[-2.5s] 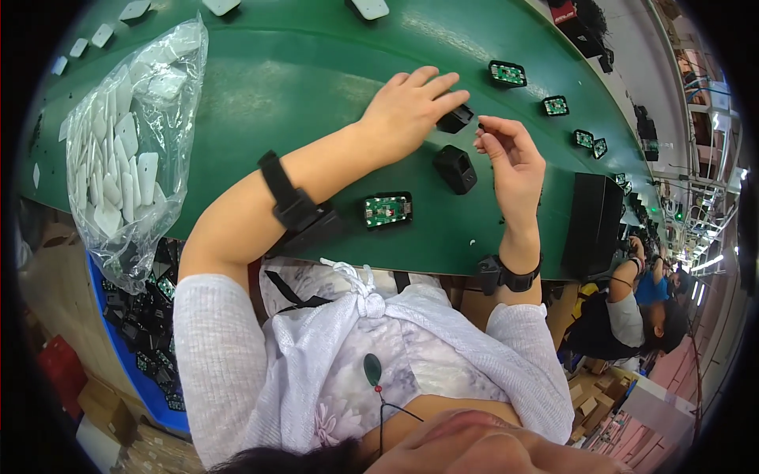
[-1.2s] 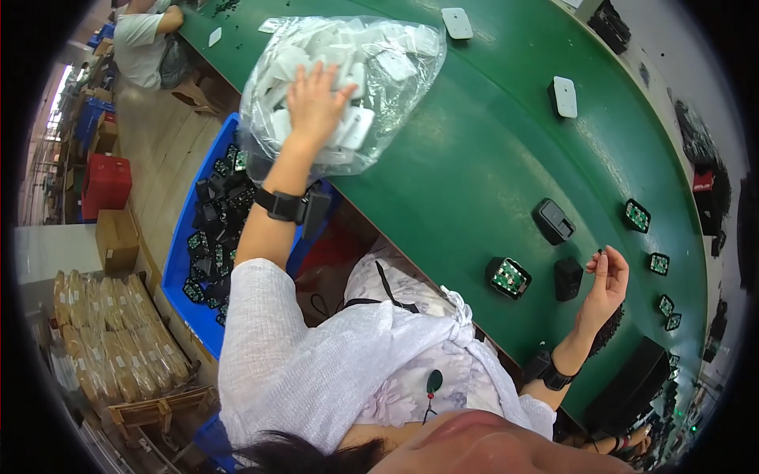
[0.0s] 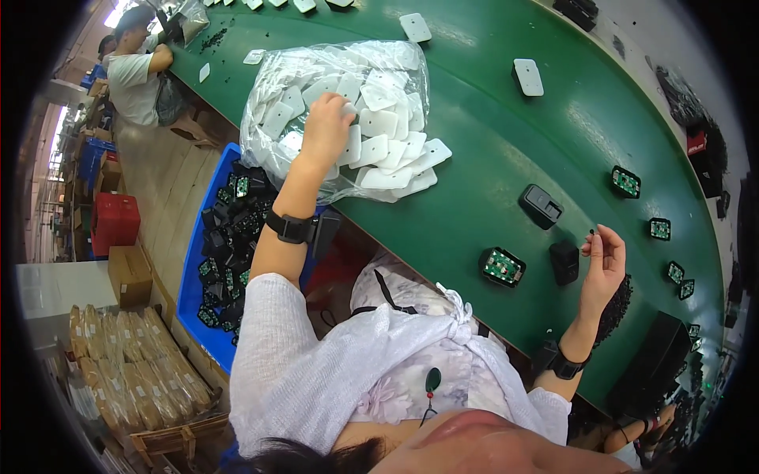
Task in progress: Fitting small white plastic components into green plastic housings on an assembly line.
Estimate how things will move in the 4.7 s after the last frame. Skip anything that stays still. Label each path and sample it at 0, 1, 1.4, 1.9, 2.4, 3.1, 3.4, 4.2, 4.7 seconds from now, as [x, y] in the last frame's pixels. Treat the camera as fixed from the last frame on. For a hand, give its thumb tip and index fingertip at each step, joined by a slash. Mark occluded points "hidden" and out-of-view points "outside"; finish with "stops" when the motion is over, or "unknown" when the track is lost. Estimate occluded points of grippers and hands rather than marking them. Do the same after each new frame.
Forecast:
black charger housing: [541, 205] [541, 205] [541, 205] [541, 205] [541, 205] [541, 205] [541, 205] [570, 184] [540, 179]
white plastic cover: [347, 97] [556, 166] [550, 174] [568, 170] [567, 175] [567, 183] [544, 152] [541, 181] [544, 180]
small black pin: [592, 231] [561, 180] [557, 183] [555, 180] [553, 181] [552, 183] [533, 146] hidden hidden
left hand: [356, 119]/[349, 99] [549, 184]/[558, 173] [546, 184]/[552, 184] [546, 179]/[554, 168] [547, 181]/[550, 176] [545, 171]/[553, 167] [523, 132]/[527, 133] [518, 178]/[545, 157] [506, 168]/[534, 160]
right hand: [597, 237]/[599, 225] [569, 186]/[577, 166] [562, 192]/[567, 182] [561, 189]/[568, 193] [557, 187]/[564, 191] [555, 193]/[571, 192] [552, 201]/[569, 181] [571, 204]/[582, 177] [548, 196]/[548, 168]

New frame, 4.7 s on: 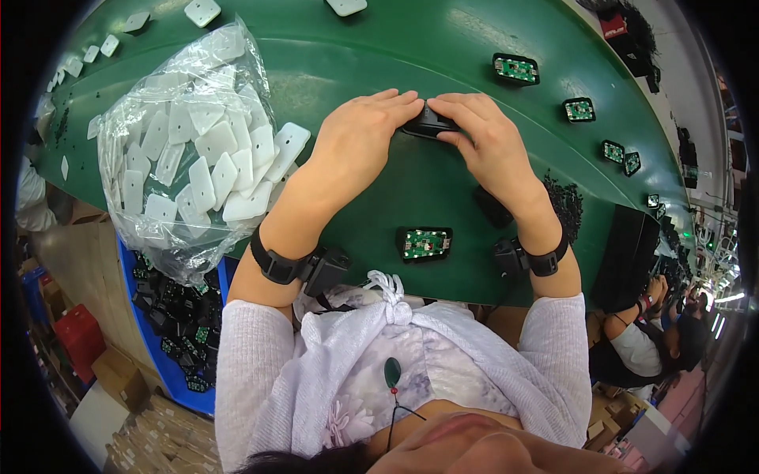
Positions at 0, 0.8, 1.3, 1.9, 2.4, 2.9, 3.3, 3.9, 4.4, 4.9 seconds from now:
black charger housing: [428, 121] [432, 105] [414, 40] [370, 24] stops
white plastic cover: [435, 122] [439, 119] [419, 54] [383, 16] stops
white plastic cover: [288, 148] [288, 148] [288, 148] [288, 148] [283, 135] [431, 124] [415, 113] [429, 134] [442, 141] [426, 135]
small black pin: hidden hidden hidden hidden hidden hidden hidden hidden [557, 158] [438, 134]
left hand: [382, 121]/[414, 99] [420, 119]/[413, 93] [419, 104]/[412, 88] [429, 119]/[424, 105] [435, 130]/[438, 111] [418, 130]/[420, 108] [403, 112]/[397, 89] [407, 126]/[400, 121] [421, 131]/[438, 123] [432, 140]/[435, 126]
right hand: [446, 133]/[436, 102] [454, 103]/[448, 70] [432, 52]/[430, 15] [406, 18]/outside [339, 106]/[324, 99] [456, 128]/[445, 110] [561, 172]/[570, 159] [547, 167]/[555, 166] [553, 160]/[559, 156] [448, 133]/[453, 123]

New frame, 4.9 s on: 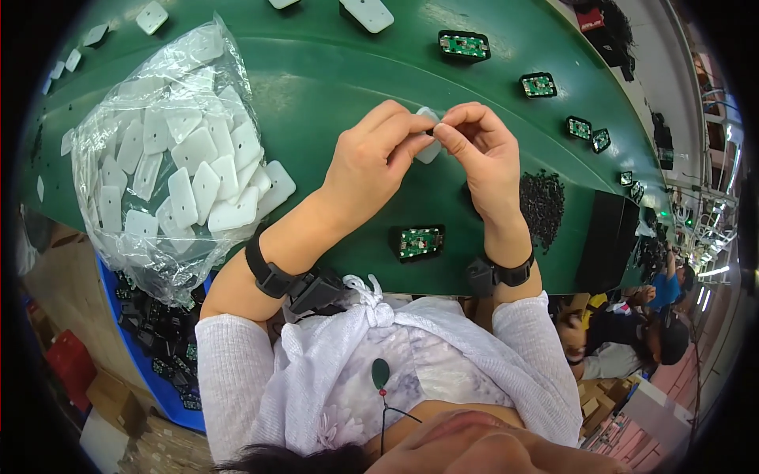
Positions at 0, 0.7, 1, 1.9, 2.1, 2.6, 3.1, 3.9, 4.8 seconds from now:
black charger housing: [464, 45] [464, 45] [464, 45] [464, 45] [464, 45] [447, 28] [475, 107] [410, 118] [414, 80]
white plastic cover: [426, 134] [436, 117] [435, 120] [436, 126] [421, 102] [385, 130] [426, 117] hidden [435, 84]
small black pin: [432, 132] [428, 124] [428, 128] [413, 105] [409, 100] [417, 106] [424, 113] hidden hidden
left hand: [425, 137]/[429, 124] [419, 131]/[422, 114] [423, 133]/[422, 123] [422, 123]/[424, 116] [387, 94]/[391, 86] [387, 102]/[374, 91] [401, 126]/[422, 96] [394, 118]/[420, 89] [415, 101]/[417, 93]
right hand: [442, 131]/[447, 120] [437, 136]/[444, 135] [432, 131]/[437, 131] [432, 131]/[450, 124] [416, 111]/[432, 102] [445, 40]/[454, 13] [484, 122]/[489, 93] [438, 122]/[431, 92] [435, 86]/[438, 53]

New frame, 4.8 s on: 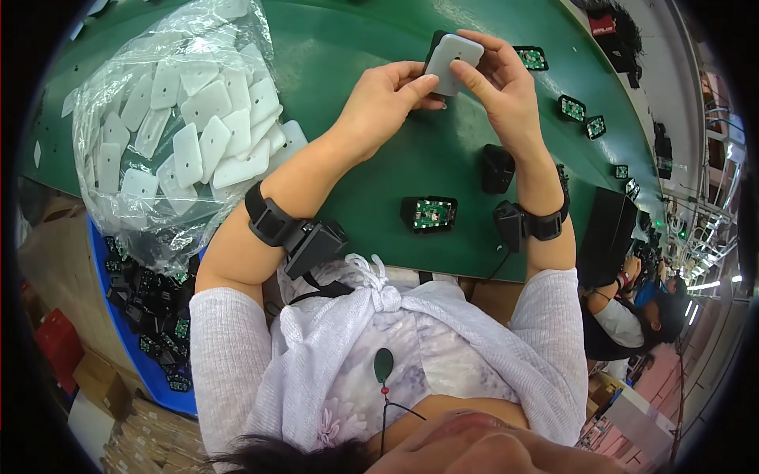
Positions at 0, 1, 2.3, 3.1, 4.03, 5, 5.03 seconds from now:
black charger housing: [436, 57] hidden outside stops
white plastic cover: [453, 64] outside stops
white plastic cover: hidden hidden [443, 88] [450, 102] [450, 92] stops
small black pin: hidden hidden hidden [468, 115] [443, 96] [441, 91] [440, 88]
left hand: [434, 77]/[434, 72] [443, 96]/[440, 84] [424, 86]/[430, 82] [438, 110]/[453, 98] [438, 102]/[440, 83] [436, 89]/[437, 86] [434, 83]/[436, 80]
right hand: [456, 64]/[460, 35] outside [554, 141]/[559, 137] [479, 112]/[473, 102] [454, 104]/[461, 103] [444, 102]/[458, 93] [443, 100]/[457, 91]

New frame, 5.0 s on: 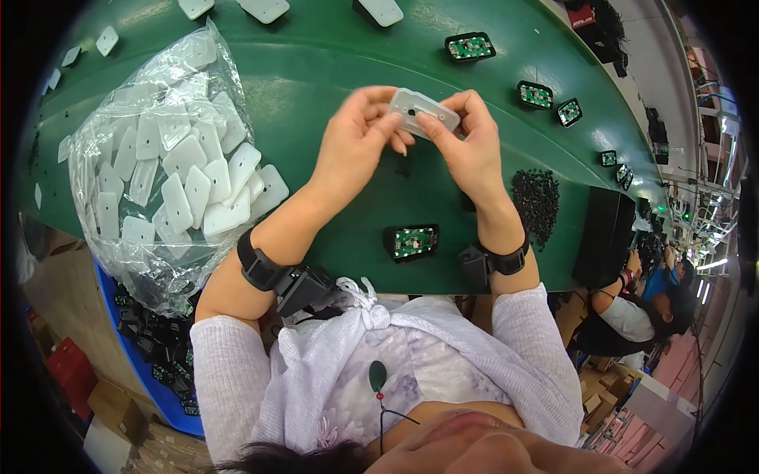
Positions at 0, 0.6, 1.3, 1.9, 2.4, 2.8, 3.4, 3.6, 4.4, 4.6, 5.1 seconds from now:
black charger housing: [470, 47] [462, 37] [453, 101] [396, 112] [404, 104] [389, 79] [428, 42] [418, 27] stops
white plastic cover: [423, 115] [377, 118] [395, 118] [396, 109] [398, 100] [399, 92] [436, 36] [434, 23] stops
small black pin: [404, 173] [404, 173] [404, 173] [404, 173] [404, 173] [404, 173] [404, 173] [404, 173] [469, 149] [486, 144] [473, 144]
left hand: [403, 110]/[406, 105] [389, 125]/[371, 85] [381, 116]/[404, 83] [364, 115]/[391, 87] [378, 107]/[389, 73] [409, 106]/[395, 108] [401, 100]/[389, 89] [400, 97]/[391, 89] [441, 206]/[426, 169] [430, 190]/[416, 167] [252, 157]/[224, 153]
right hand: [416, 125]/[430, 113] [464, 48]/[468, 21] [472, 120]/[469, 89] [429, 124]/[415, 96] [425, 101]/[416, 78] [418, 87]/[416, 52] [448, 28]/[448, 15] [462, 26]/[468, 12] [473, 147]/[472, 138] [493, 140]/[492, 134] [482, 143]/[482, 138]

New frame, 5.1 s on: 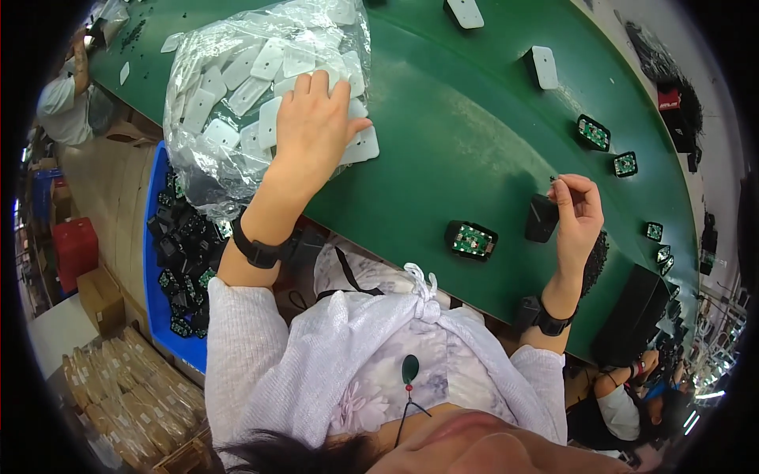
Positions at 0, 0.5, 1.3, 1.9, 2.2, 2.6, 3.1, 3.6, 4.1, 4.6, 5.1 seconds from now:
black charger housing: [593, 133] [593, 133] [593, 133] [593, 133] [593, 133] [593, 133] [593, 133] [583, 114] [562, 159] [521, 139] [520, 138]
white plastic cover: [353, 116] [512, 114] [514, 129] [515, 133] [518, 135] [512, 133] [520, 145] [477, 136] [510, 145] [515, 140] [520, 134]
small black pin: [553, 180] [549, 148] [511, 139] [512, 135] [514, 139] [516, 135] [519, 138] [482, 129] [515, 143] hidden hidden
left hand: [364, 115]/[342, 100] [489, 108]/[489, 94] [501, 146]/[505, 139] [497, 140]/[501, 134] [505, 142]/[509, 137] [501, 131]/[499, 130] [506, 140]/[511, 134] [484, 120]/[484, 90] [485, 151]/[514, 125] [478, 121]/[506, 108] [492, 146]/[518, 124]
right hand: [560, 183]/[561, 179] [554, 156]/[556, 149] [518, 145]/[522, 144] [514, 150]/[521, 153] [515, 142]/[518, 147] [524, 143]/[542, 136] [518, 145]/[528, 144] [571, 124]/[586, 100] [564, 170]/[575, 145] [530, 162]/[533, 130] [524, 159]/[544, 139]

